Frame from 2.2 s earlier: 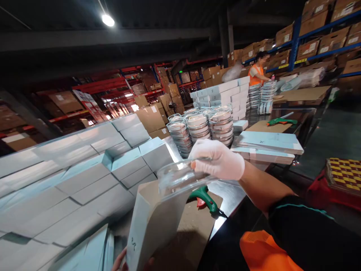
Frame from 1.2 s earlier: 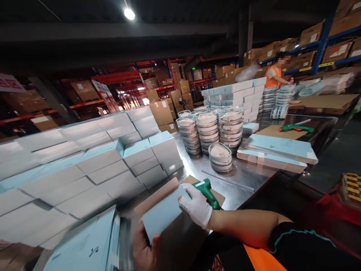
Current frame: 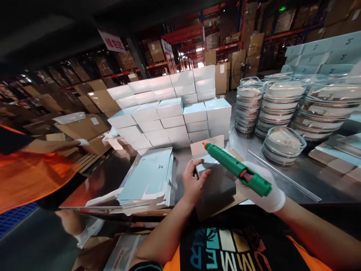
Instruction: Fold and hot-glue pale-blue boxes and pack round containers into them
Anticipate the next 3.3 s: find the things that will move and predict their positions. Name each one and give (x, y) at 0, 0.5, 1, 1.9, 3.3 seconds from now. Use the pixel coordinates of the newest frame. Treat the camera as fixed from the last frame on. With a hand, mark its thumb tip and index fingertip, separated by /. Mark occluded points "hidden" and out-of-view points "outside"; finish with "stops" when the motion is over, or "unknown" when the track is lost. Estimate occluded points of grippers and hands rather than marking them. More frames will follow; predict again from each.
green hot glue gun: hidden (244, 157) (238, 157) (227, 158) (227, 158)
pale-blue box: (214, 181) (214, 177) (213, 176) (219, 182) (193, 102)
pale-blue box: (148, 175) (148, 175) (148, 175) (148, 175) (155, 172)
left hand: (209, 168)/(203, 162) (210, 169)/(204, 162) (205, 167)/(200, 163) (210, 179)/(201, 168) (145, 174)/(134, 174)

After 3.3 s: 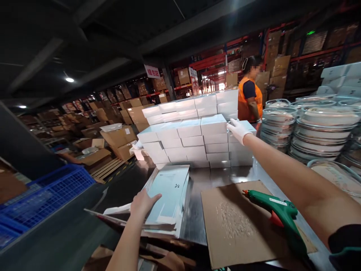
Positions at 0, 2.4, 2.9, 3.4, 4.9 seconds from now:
green hot glue gun: (278, 211) (320, 191) (269, 217) hidden (295, 218)
pale-blue box: (168, 193) (229, 220) (244, 228) (238, 219) (234, 218)
left hand: (159, 193)/(148, 191) (212, 202)/(203, 188) (240, 212)/(226, 195) (229, 207)/(217, 191) (226, 210)/(216, 194)
right hand: (226, 122)/(224, 123) (300, 214)/(299, 194) (262, 223)/(265, 230) unknown

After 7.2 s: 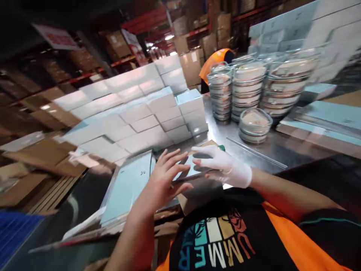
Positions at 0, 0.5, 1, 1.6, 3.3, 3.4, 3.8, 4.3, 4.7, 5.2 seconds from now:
pale-blue box: (195, 175) (155, 116) (240, 105) (199, 157) (182, 177) (183, 176) (186, 174) (189, 173) (190, 172) (190, 170)
round clear-lidded container: (256, 120) (259, 118) (257, 122) (250, 131) (187, 167) (187, 167) (187, 166) (188, 165) (188, 162) (187, 162)
long translucent glue stick: (257, 153) (257, 153) (257, 153) (257, 153) (244, 146) (241, 144) (237, 144) (232, 145) (231, 146) (244, 138)
left hand: (197, 182)/(197, 168) (169, 151)/(160, 141) (235, 127)/(243, 132) (198, 176)/(184, 158) (189, 188)/(185, 184) unknown
right hand: (204, 178)/(191, 162) (253, 123)/(257, 123) (258, 120)/(257, 121) (255, 124)/(253, 123) (253, 142)/(248, 144) (249, 141)/(246, 142) (238, 142)/(239, 142) (232, 143)/(232, 145) (229, 146)/(230, 147) (223, 148)/(221, 148)

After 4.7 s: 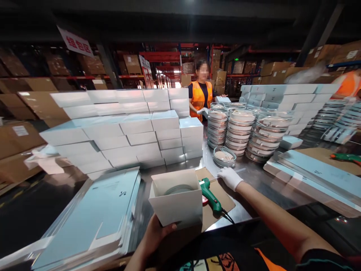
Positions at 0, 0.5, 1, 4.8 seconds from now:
green hot glue gun: (208, 193) (208, 193) (208, 193) (184, 179)
pale-blue box: (178, 202) (178, 200) (177, 211) (171, 201)
long translucent glue stick: (220, 178) (233, 171) hidden (263, 229)
right hand: (219, 177)/(220, 179) (214, 178)/(211, 178) (192, 198)/(184, 188) (184, 194)/(188, 194)

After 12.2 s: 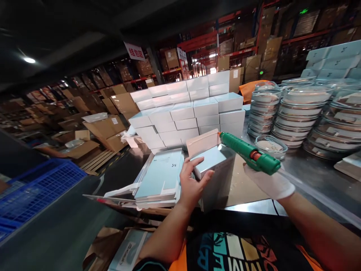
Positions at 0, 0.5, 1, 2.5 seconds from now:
green hot glue gun: hidden (248, 169) (257, 184) (257, 184)
pale-blue box: (213, 172) (216, 179) (228, 182) hidden
long translucent glue stick: hidden (293, 160) (294, 173) (294, 173)
left hand: (211, 168)/(203, 159) (199, 162)/(197, 156) (216, 172)/(210, 162) unknown

